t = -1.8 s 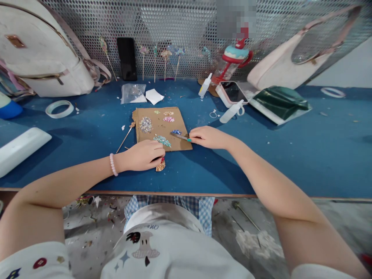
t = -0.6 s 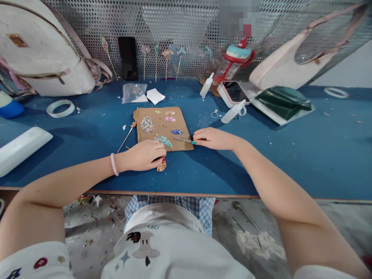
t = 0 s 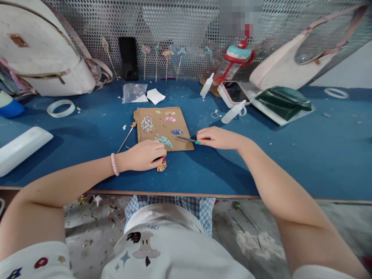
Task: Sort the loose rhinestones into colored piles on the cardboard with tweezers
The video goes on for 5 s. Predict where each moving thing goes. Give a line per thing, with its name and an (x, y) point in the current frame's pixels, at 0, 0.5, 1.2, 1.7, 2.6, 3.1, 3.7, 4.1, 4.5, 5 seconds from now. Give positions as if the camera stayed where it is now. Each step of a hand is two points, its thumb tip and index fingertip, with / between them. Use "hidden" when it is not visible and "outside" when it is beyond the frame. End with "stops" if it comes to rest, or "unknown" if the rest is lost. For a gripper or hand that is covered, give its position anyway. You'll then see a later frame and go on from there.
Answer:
metal tweezers: (187, 139) (186, 137) (181, 138) (178, 144) (178, 144) (185, 136) (180, 130) (179, 134) stops
right hand: (195, 143)/(206, 146) (195, 141)/(204, 144) (189, 142)/(199, 146) (186, 147)/(196, 150) (186, 146)/(196, 151) (187, 139)/(194, 144) (172, 140)/(174, 138) (170, 139)/(172, 140) stops

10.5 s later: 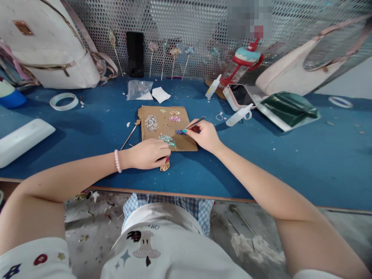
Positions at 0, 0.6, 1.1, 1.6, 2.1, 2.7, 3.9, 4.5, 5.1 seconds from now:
metal tweezers: (194, 124) (196, 122) (190, 129) (184, 139) (198, 144) (186, 146) (194, 138) (196, 136) (195, 132)
brown cardboard sheet: (167, 129) (167, 129) (167, 129) (167, 129) (168, 129) (167, 128) (174, 125) (177, 124) (177, 124)
pile of teal rhinestones: (167, 140) (167, 140) (167, 140) (167, 140) (167, 140) (168, 140) (179, 135) (185, 132) (185, 132)
left hand: (168, 158)/(164, 159) (168, 158)/(164, 159) (167, 152)/(162, 155) (157, 130)/(155, 137) (159, 136)/(149, 144) (156, 136)/(146, 139) (160, 144)/(159, 147) (165, 150)/(169, 150) (166, 152)/(170, 151)
right hand: (181, 130)/(186, 132) (184, 128)/(188, 129) (188, 138)/(200, 144) (188, 142)/(189, 145) (198, 145)/(200, 150) (196, 146)/(197, 152) (204, 143)/(211, 149) (201, 143)/(206, 152) (203, 140)/(207, 148)

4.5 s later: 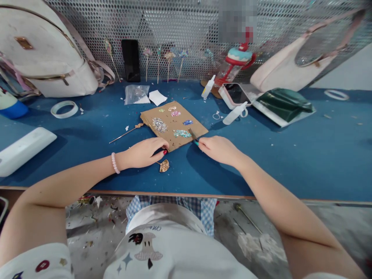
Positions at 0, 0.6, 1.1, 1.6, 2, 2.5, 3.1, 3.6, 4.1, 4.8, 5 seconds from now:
right hand: (199, 143)/(204, 151) (201, 139)/(205, 147) (195, 142)/(201, 149) (197, 140)/(206, 146) (202, 133)/(198, 135) (199, 134)/(195, 139) (195, 132)/(189, 138) (199, 132)/(194, 136) (199, 130)/(194, 135) stops

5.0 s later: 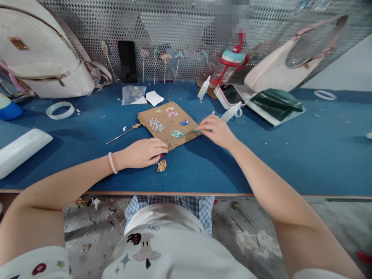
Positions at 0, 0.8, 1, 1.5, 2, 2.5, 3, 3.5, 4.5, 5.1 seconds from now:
metal tweezers: (189, 133) (182, 139) (184, 135) (178, 129) (180, 129) (179, 130) (179, 130) (175, 140) stops
right hand: (198, 128)/(193, 133) (191, 135)/(187, 138) (190, 134)/(186, 139) (188, 126)/(181, 129) (189, 126)/(181, 132) (189, 127)/(179, 132) (189, 130)/(183, 133) (182, 144)/(187, 151) (184, 144)/(191, 150) (183, 145)/(190, 149)

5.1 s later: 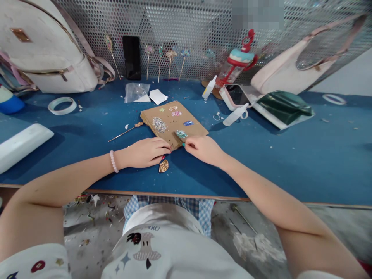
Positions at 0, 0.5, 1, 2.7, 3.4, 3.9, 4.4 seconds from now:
metal tweezers: (180, 139) (186, 130) (196, 124) (192, 121) (188, 130) (181, 129) (183, 131)
small clear plastic packet: hidden hidden hidden hidden hidden (131, 81) (125, 90)
left hand: (165, 156)/(172, 155) (165, 157)/(171, 156) (163, 150)/(159, 152) unknown
right hand: (186, 145)/(194, 150) (191, 138)/(197, 144) (197, 127)/(202, 133) (197, 125)/(198, 134) (191, 130)/(193, 135) (190, 131)/(188, 134) (192, 131)/(189, 133)

